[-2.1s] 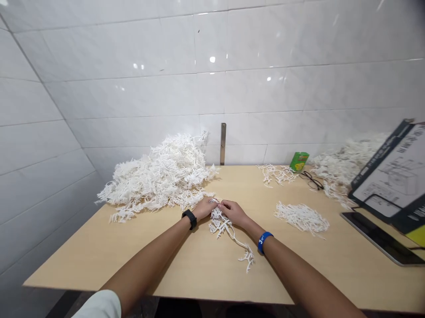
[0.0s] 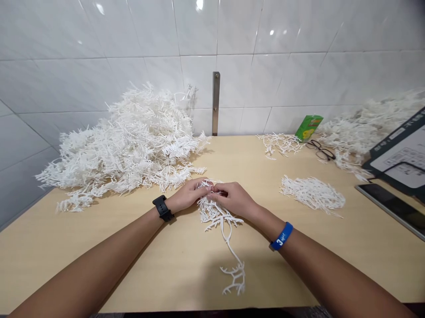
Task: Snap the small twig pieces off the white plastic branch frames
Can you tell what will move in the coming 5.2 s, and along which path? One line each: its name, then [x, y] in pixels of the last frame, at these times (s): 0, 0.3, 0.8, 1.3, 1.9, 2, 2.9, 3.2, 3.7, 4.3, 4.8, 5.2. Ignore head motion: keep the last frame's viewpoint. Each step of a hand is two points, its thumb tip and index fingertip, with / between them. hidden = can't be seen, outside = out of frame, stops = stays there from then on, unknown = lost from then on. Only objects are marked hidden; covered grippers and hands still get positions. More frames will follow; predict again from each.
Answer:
white plastic branch frame: [216, 215] [214, 214] [210, 223] [205, 221] [203, 222] [204, 221] [210, 217] [212, 218] [182, 221] [197, 226] [200, 231] [198, 230]
left hand: [212, 188]/[213, 192] [213, 188]/[211, 194] [214, 195]/[214, 202] [210, 190]/[209, 198] [211, 191]/[206, 194] [211, 191]/[205, 195] [212, 184]/[206, 194] [213, 185]/[207, 192] [184, 157]/[181, 173] [213, 186]/[207, 192] [218, 195]/[215, 198] [216, 201]/[214, 203]
right hand: [208, 196]/[216, 202] [211, 194]/[219, 203] [209, 196]/[218, 205] [206, 194]/[214, 203] [207, 193]/[214, 203] [207, 193]/[215, 203] [225, 179]/[225, 185] [243, 174]/[237, 177] [254, 178]/[249, 172] [236, 169]/[238, 173] [213, 192]/[218, 204] [213, 199]/[223, 208]

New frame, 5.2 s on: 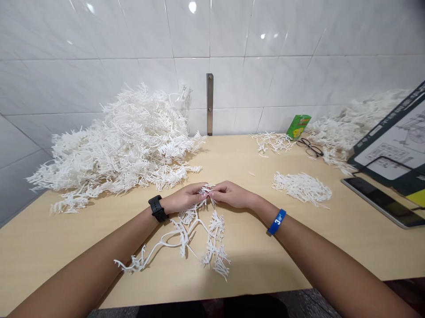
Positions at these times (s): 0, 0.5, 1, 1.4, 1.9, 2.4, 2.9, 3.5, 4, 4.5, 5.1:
left hand: [211, 197]/[210, 199] [210, 201]/[209, 202] [207, 188]/[207, 191] [209, 187]/[205, 193] [210, 188]/[206, 193] [212, 189]/[210, 191] [212, 188]/[209, 191] [211, 186]/[208, 190] [208, 185]/[205, 189] [207, 183]/[205, 183] [206, 183]/[206, 178]
right hand: [208, 195]/[219, 203] [207, 199]/[218, 208] [215, 182]/[217, 191] [232, 179]/[223, 179] [216, 179]/[216, 186] [210, 190]/[211, 188] [211, 190]/[209, 190] [212, 188]/[211, 188] [210, 186]/[210, 186] [210, 188]/[214, 195] [212, 183]/[207, 188]

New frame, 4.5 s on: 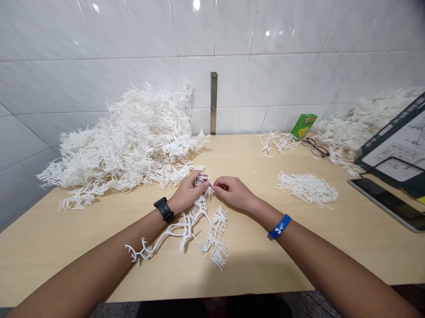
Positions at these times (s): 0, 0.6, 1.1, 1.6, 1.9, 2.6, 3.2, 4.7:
left hand: [211, 182]/[208, 182] [210, 182]/[210, 177] [210, 182]/[208, 181] [212, 185]/[212, 187] [213, 185]/[212, 187] [213, 186]/[211, 190] [212, 187]/[213, 187] [209, 180]/[207, 183]
right hand: [213, 187]/[217, 194] [215, 183]/[211, 187] [217, 182]/[211, 183] [210, 188]/[211, 187] [210, 187]/[211, 188] [215, 183]/[215, 192] [215, 181]/[218, 193] [241, 174]/[231, 171]

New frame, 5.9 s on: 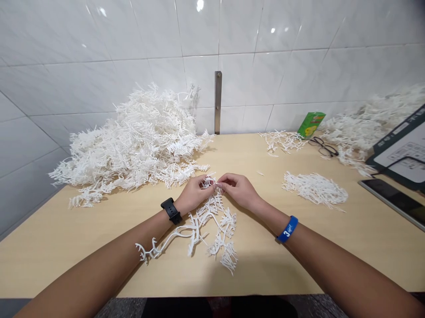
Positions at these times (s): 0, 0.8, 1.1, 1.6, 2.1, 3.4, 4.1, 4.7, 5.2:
right hand: [218, 185]/[218, 187] [219, 185]/[216, 188] [220, 184]/[216, 188] [223, 185]/[217, 190] [223, 181]/[220, 186] [219, 185]/[218, 189] [237, 172]/[232, 171] [218, 185]/[216, 188] [219, 185]/[215, 187]

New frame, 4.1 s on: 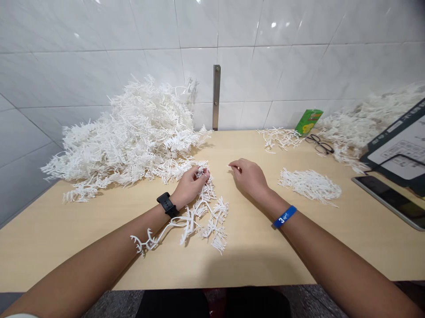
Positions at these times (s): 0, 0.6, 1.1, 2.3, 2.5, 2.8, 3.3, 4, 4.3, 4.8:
white plastic branch frame: [199, 212] [201, 214] [202, 214] [203, 217] [203, 217] [206, 218] [203, 212] stops
left hand: [212, 173]/[207, 177] [215, 177]/[211, 182] [216, 179]/[210, 182] [215, 179]/[210, 188] [215, 181]/[208, 189] [218, 182]/[210, 190] [212, 175]/[207, 182] stops
right hand: [234, 168]/[229, 167] [215, 181]/[213, 183] [216, 180]/[212, 182] [218, 180]/[214, 183] [220, 178]/[214, 183] [219, 176]/[219, 179] [218, 174]/[219, 177] [213, 180]/[215, 180] [218, 177]/[214, 178] [220, 176]/[215, 178]

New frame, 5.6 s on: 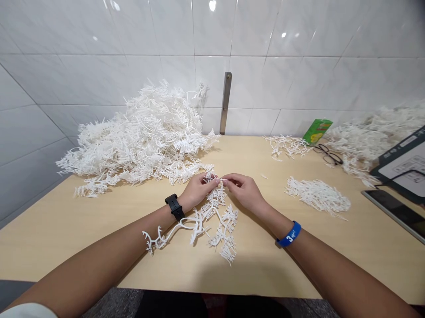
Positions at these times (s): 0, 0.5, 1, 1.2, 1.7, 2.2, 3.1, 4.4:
right hand: [224, 181]/[220, 183] [223, 180]/[224, 192] [223, 183]/[226, 185] [222, 184]/[224, 183] [223, 185]/[222, 185] [220, 185]/[220, 189] [226, 182]/[224, 181] [220, 183]/[224, 182]

